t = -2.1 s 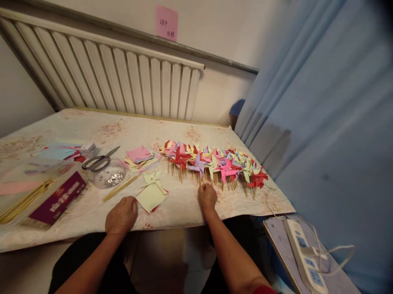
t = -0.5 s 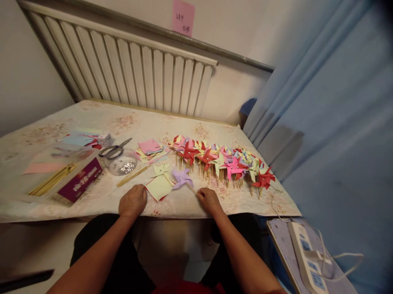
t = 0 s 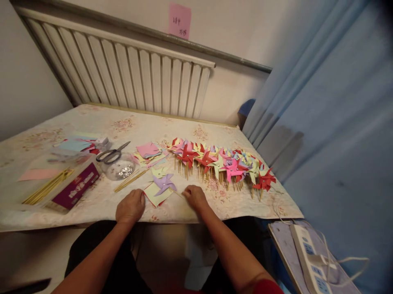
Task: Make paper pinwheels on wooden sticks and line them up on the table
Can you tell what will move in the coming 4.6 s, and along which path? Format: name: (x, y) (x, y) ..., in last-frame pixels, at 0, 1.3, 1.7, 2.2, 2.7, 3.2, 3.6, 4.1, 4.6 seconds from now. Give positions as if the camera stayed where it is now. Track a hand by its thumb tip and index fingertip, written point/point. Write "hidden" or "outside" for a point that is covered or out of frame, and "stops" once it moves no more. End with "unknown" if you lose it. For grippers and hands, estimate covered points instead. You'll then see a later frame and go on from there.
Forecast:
red paper pinwheel: (187, 156) (187, 156) (187, 156) (188, 155) (187, 155) (179, 156) (166, 158) (165, 163) (165, 163)
right hand: (185, 191)/(185, 194) (196, 175)/(193, 177) (196, 175)/(193, 177) (191, 174)/(189, 176) (190, 175)/(189, 177) (186, 176)/(185, 178) (177, 175)/(176, 177) (181, 182)/(180, 183) (184, 196)/(183, 197)

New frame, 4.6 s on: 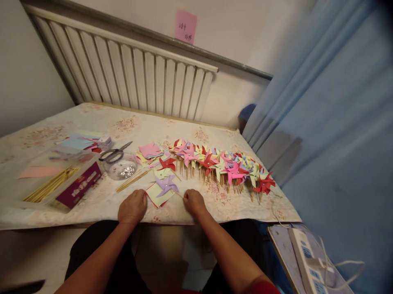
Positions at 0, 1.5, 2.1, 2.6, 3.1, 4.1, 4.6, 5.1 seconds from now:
right hand: (186, 198)/(185, 199) (198, 179)/(196, 180) (201, 177)/(198, 177) (201, 177)/(199, 174) (201, 179)/(198, 176) (171, 190)/(171, 191) (175, 190)/(174, 190) (184, 193)/(180, 193)

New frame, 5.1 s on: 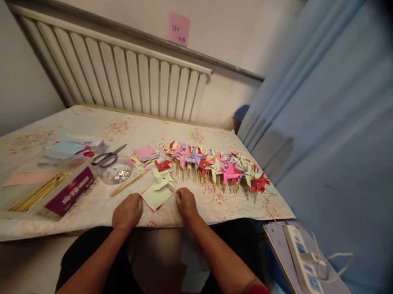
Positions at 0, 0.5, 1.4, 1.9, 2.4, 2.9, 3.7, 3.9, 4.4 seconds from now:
red paper pinwheel: (163, 165) (163, 165) (163, 165) (163, 165) (163, 165) (163, 166) (157, 167) (155, 170) (185, 179)
pale green paper pinwheel: (163, 180) (182, 181) (185, 162) stops
right hand: (180, 196)/(176, 195) (195, 199)/(192, 199) (187, 182)/(184, 182) (187, 180)/(183, 180) (187, 183)/(185, 182) (173, 181)/(171, 179) (172, 181)/(169, 180) (171, 188)/(166, 184) (196, 198)/(192, 196)

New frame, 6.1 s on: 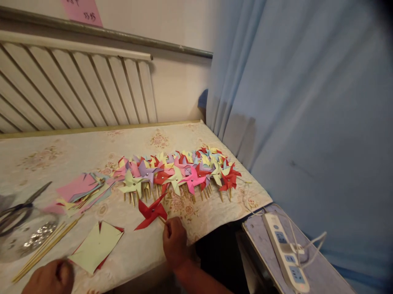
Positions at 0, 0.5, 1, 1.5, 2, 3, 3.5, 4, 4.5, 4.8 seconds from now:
red paper pinwheel: (152, 212) (153, 213) (160, 201) (163, 184) (161, 182) (147, 191) (136, 191) stops
right hand: (171, 228)/(166, 230) (170, 228)/(165, 228) (171, 223)/(166, 223) (170, 207)/(166, 209) (167, 205)/(164, 207) (154, 215)/(151, 215) (146, 215)/(142, 215) stops

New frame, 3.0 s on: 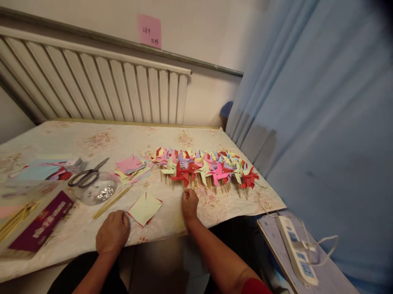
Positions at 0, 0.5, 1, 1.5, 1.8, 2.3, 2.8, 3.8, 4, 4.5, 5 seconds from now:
red paper pinwheel: (183, 174) (174, 172) stops
left hand: (124, 214)/(124, 218) (124, 214)/(124, 218) (124, 214)/(124, 219) (124, 215)/(124, 218) (124, 215)/(124, 219) (124, 213)/(124, 217) (125, 213)/(124, 218) (119, 212)/(122, 214) (129, 204)/(131, 207) (134, 201)/(136, 204) (133, 201)/(137, 204)
right hand: (186, 194)/(184, 193) (179, 192)/(177, 192) (177, 190)/(175, 191) (177, 190)/(175, 191) (178, 191)/(176, 192) (185, 199)/(182, 198) (186, 203)/(182, 202) (182, 208)/(178, 207) (182, 207)/(178, 207) (179, 207)/(176, 207) (156, 203)/(158, 199)

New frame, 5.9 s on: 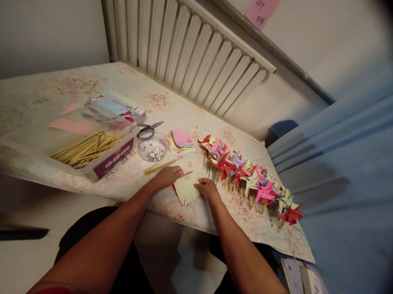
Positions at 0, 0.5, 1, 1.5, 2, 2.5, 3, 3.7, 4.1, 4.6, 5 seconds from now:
stack of slit paper squares, pale green on top: (187, 189) (189, 186) (189, 187) (186, 186) (185, 187) (180, 188) (182, 182) stops
left hand: (182, 172)/(181, 178) (180, 181)/(183, 179) (180, 178)/(183, 178) (179, 173)/(180, 173) (180, 173)/(181, 171) (179, 171)/(181, 170) (191, 188)/(194, 181) (187, 187)/(187, 176) (187, 190)/(187, 177) (186, 189)/(187, 177) (183, 190)/(184, 177)
right hand: (195, 185)/(198, 187) (196, 184)/(199, 185) (196, 186)/(201, 187) (192, 190)/(194, 187) (197, 188)/(193, 182) (171, 204)/(177, 182) (173, 199)/(172, 183) (171, 214)/(179, 190) (186, 214)/(189, 195) (182, 194)/(187, 178) (186, 198)/(195, 182)

